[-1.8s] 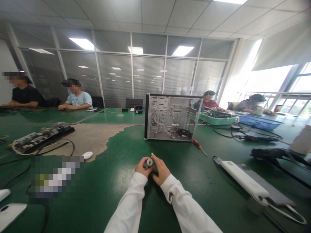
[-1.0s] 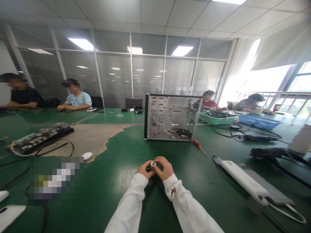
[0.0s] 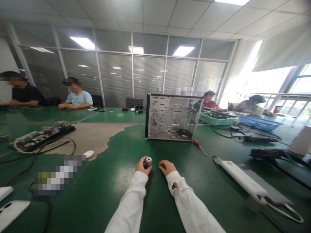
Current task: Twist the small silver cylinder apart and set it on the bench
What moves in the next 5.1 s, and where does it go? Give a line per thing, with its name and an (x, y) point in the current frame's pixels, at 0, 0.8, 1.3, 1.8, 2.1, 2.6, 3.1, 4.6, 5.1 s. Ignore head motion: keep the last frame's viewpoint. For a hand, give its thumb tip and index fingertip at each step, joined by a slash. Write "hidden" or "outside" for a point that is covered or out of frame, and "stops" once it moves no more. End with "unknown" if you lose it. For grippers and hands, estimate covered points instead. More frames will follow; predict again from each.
small silver cylinder: (148, 162) (147, 161) (156, 169) (222, 177) (233, 181) stops
small silver cylinder: (255, 204) (255, 204) (255, 204) (255, 204) (255, 204) (255, 204) hidden hidden (159, 164)
right hand: (161, 168)/(159, 166) (163, 162)/(161, 158) (159, 174)/(155, 166) (222, 176)/(222, 169) (192, 176)/(189, 163) (161, 169)/(157, 170) (234, 170)/(233, 167) unknown

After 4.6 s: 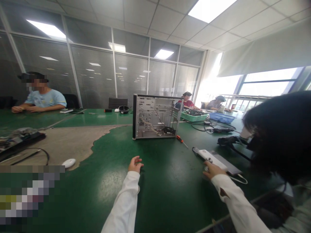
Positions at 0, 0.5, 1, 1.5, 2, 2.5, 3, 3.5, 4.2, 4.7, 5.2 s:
small silver cylinder: hidden (150, 161) (146, 158) (147, 160) (144, 158) (146, 162) (144, 160) (143, 162) (147, 163) (148, 165) (145, 159)
left hand: (141, 164)/(139, 157) (142, 166)/(142, 155) (145, 167)/(144, 156) (147, 165)/(145, 158) (143, 159)/(141, 160) (147, 161)/(145, 159) (147, 160)/(144, 159) (145, 159)/(142, 162) (150, 164)/(147, 168) (148, 162)/(150, 171) (146, 161)/(148, 163)

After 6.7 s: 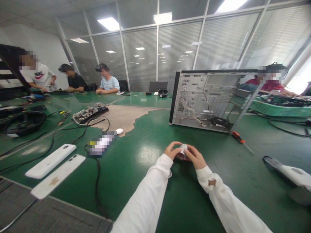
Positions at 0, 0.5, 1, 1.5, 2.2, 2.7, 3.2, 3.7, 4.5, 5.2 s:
small silver cylinder: (183, 150) (181, 150) (185, 149) (183, 151) (182, 154) (176, 148) (180, 149) (210, 173) outside outside
tiny dark cap: hidden hidden hidden (184, 150) (185, 153) (187, 153) (189, 153) (191, 153) (191, 153) (291, 183)
left hand: (182, 149)/(181, 145) (178, 144)/(182, 145) (180, 145)/(183, 144) (182, 155)/(182, 147) (188, 163)/(186, 152) (180, 154)/(178, 145) (176, 155)/(179, 144) (178, 151)/(179, 143) stops
right hand: (185, 150)/(184, 146) (183, 152)/(181, 149) (185, 151)/(187, 147) (184, 158)/(181, 148) (187, 151)/(185, 152) (190, 153)/(189, 155) (185, 156)/(183, 145) (207, 177)/(206, 163) (215, 177)/(208, 162) (287, 187)/(285, 183)

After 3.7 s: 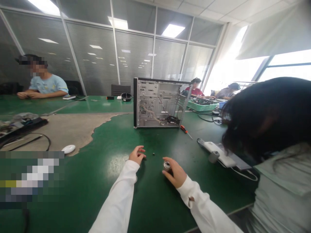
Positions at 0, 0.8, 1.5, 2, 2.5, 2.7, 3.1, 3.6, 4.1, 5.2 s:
small silver cylinder: (214, 157) (214, 157) (214, 157) (214, 157) (214, 157) (214, 157) (204, 154) (193, 151) (143, 153) (145, 152)
small silver cylinder: (167, 167) (226, 172) stops
tiny dark cap: (216, 153) (216, 153) (216, 153) (216, 153) (216, 153) (216, 153) (193, 152) (168, 151) (143, 150) hidden
tiny dark cap: (154, 154) (154, 154) (207, 155) hidden hidden hidden hidden hidden (230, 167) (230, 167)
right hand: (166, 171)/(164, 159) (171, 169)/(166, 158) (206, 158)/(206, 156) (232, 163)/(232, 162) (232, 164)/(232, 164) (231, 165)/(231, 165) (212, 157)/(208, 147) (193, 155)/(190, 150) (146, 157)/(144, 144) (145, 161)/(147, 147)

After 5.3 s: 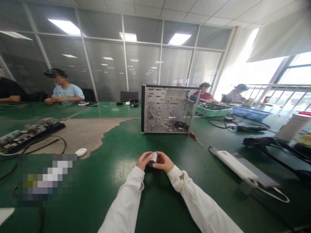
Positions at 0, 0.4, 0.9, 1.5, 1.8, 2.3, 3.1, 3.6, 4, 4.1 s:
left hand: (151, 155)/(152, 154) (151, 156)/(153, 153) (152, 157)/(153, 154) (152, 155)/(153, 155) (152, 155)/(154, 156) (153, 157)/(155, 158) (155, 160)/(153, 152) stops
right hand: (154, 166)/(155, 154) (159, 153)/(156, 159) (164, 150)/(154, 162) (155, 159)/(159, 155) (154, 164)/(160, 151) (157, 164)/(157, 150) (159, 157)/(158, 155) (162, 154)/(162, 150) (158, 162)/(155, 153) (157, 163)/(156, 151)

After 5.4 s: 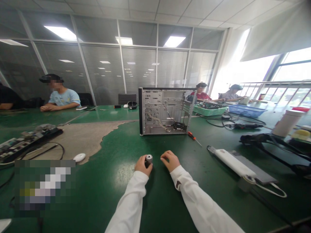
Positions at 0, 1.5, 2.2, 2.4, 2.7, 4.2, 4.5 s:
right hand: (162, 158)/(161, 159) (154, 170)/(149, 158) (219, 165)/(217, 157) (184, 171)/(179, 158) (163, 165)/(158, 162) (234, 161)/(228, 159) (236, 164)/(233, 157)

